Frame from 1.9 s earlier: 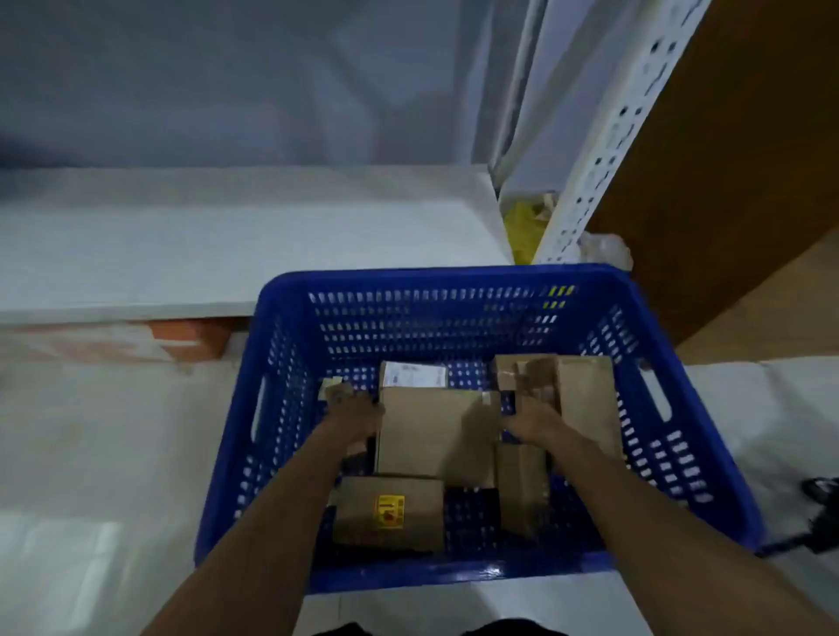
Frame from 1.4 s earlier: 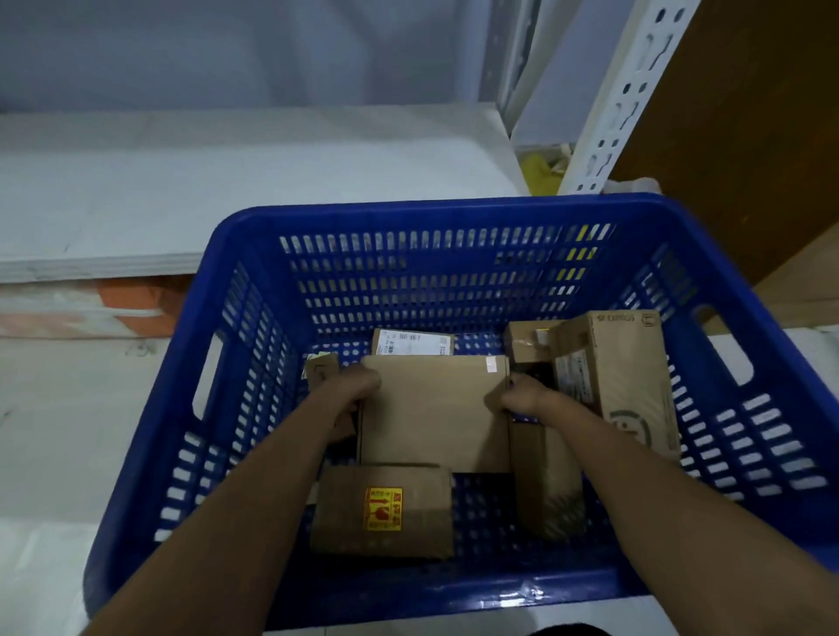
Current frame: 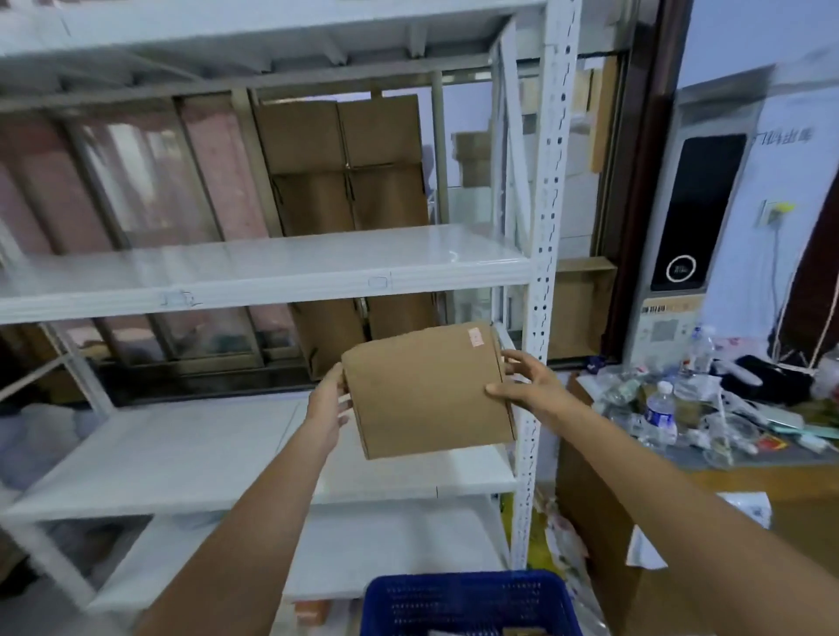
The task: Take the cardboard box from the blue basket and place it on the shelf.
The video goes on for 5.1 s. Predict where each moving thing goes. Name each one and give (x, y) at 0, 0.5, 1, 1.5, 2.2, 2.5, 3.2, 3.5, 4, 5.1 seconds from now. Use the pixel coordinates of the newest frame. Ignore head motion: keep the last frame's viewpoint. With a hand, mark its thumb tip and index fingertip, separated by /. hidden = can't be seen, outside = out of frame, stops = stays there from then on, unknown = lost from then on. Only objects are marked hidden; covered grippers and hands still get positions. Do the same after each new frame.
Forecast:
flat cardboard box marked 1-3-1002: (427, 391) (415, 342) (443, 302) (455, 296) (322, 275) (78, 273) outside outside outside outside
left hand: (349, 361)/(360, 374) (401, 339)/(382, 291) (428, 314)/(406, 276) (404, 209)/(433, 262) (241, 260)/(279, 279) outside/(30, 269) outside outside outside outside
right hand: (489, 390)/(497, 356) (499, 318)/(492, 360) (469, 268)/(457, 293) (386, 220)/(418, 202) (352, 260)/(366, 275) (146, 231)/(170, 248) outside outside outside outside

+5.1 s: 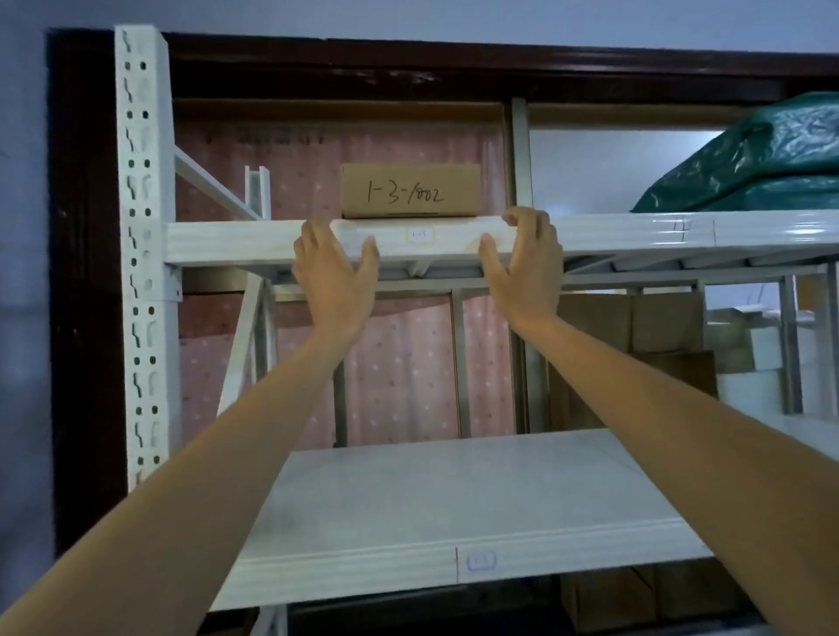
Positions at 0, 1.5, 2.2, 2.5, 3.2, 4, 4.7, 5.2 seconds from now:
left hand: (368, 236)/(331, 220) outside outside outside outside outside outside outside
right hand: (485, 236)/(504, 221) outside outside outside outside outside outside outside

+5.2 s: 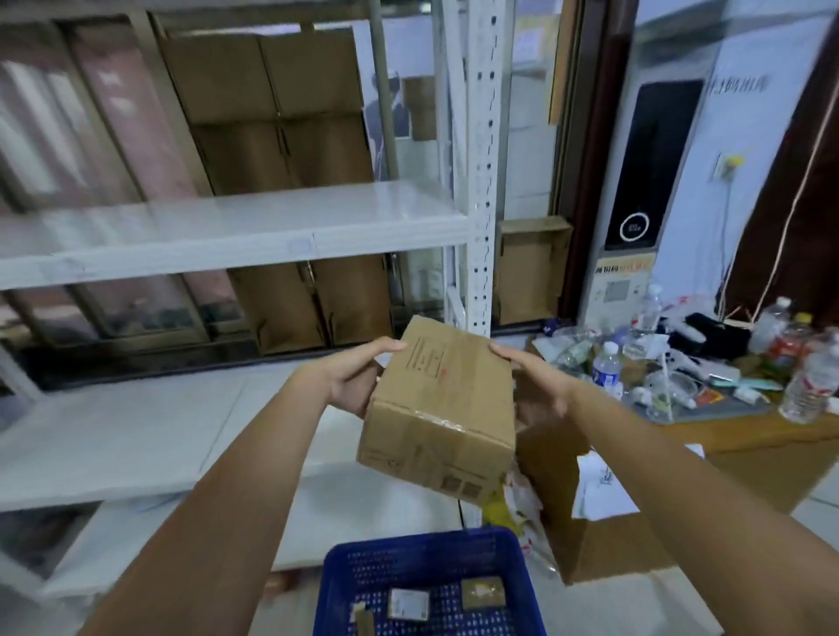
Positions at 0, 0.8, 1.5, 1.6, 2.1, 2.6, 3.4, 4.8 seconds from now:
SF cardboard box marked 3-4-3014: (440, 409) (429, 314) (353, 288) (334, 273) (246, 222) (304, 173) (297, 195) hidden
left hand: (409, 350)/(413, 379) (383, 275)/(375, 322) (251, 228)/(293, 291) (219, 216)/(271, 281) (153, 169)/(221, 230) (214, 106)/(243, 141) (232, 159)/(261, 184) (360, 527)/(351, 530)
right hand: (487, 349)/(478, 374) (481, 261)/(473, 301) (295, 323)/(285, 237) (261, 327)/(211, 247) (222, 206)/(273, 105) (332, 150)/(361, 137) (318, 191)/(348, 164) (424, 512)/(433, 489)

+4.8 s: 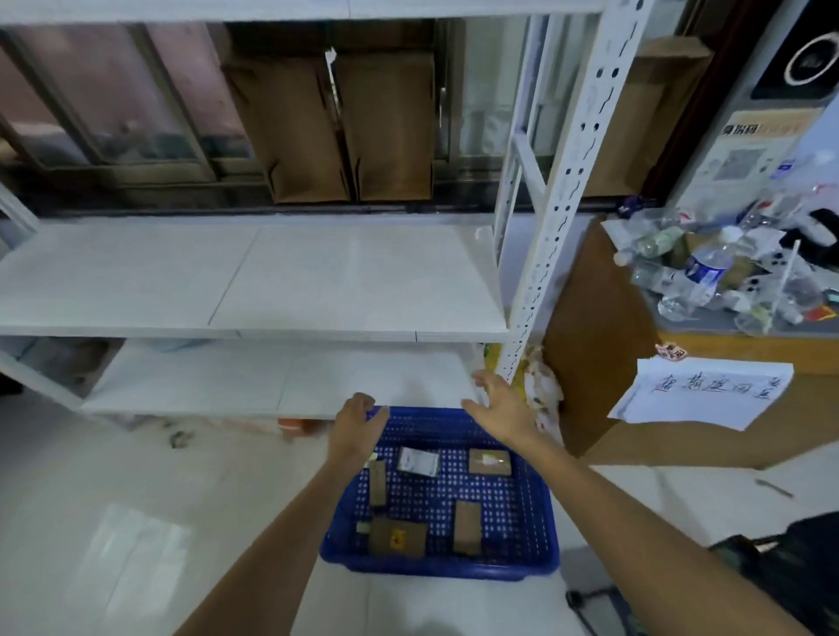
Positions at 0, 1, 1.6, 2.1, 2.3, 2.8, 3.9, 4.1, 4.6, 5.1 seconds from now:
cardboard box with yellow sticker: (397, 538) (397, 538) (429, 482) (444, 368) (467, 251) (489, 20) (547, 1) outside outside outside
left hand: (386, 407)/(376, 408) (393, 514)/(380, 513) (405, 462)/(399, 471) (384, 317)/(387, 348) (375, 193)/(380, 256) outside/(470, 71) outside/(515, 13) outside unknown
right hand: (461, 401)/(473, 377) (415, 517)/(429, 526) (446, 446)/(452, 452) (476, 320)/(473, 337) (525, 198)/(513, 223) outside/(555, 42) outside outside unknown

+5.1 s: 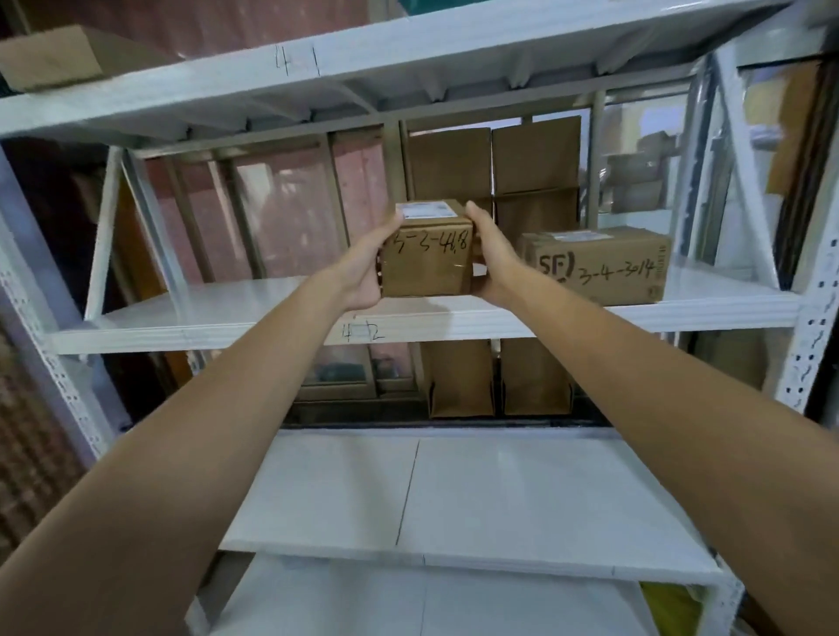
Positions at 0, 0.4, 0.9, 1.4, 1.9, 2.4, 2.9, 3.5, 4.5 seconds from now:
cardboard box with yellow sticker: (427, 249) (374, 272) (352, 284) stops
left hand: (404, 215)/(422, 234) (349, 242)/(366, 253) (329, 264)/(342, 269) (324, 271)/(329, 286) (399, 369)/(392, 380) (593, 483)/(589, 495) outside outside outside
right hand: (455, 205)/(439, 232) (378, 249)/(387, 266) (355, 264)/(361, 278) (375, 269)/(382, 279) (460, 377)/(469, 377) (665, 495)/(664, 500) outside outside outside

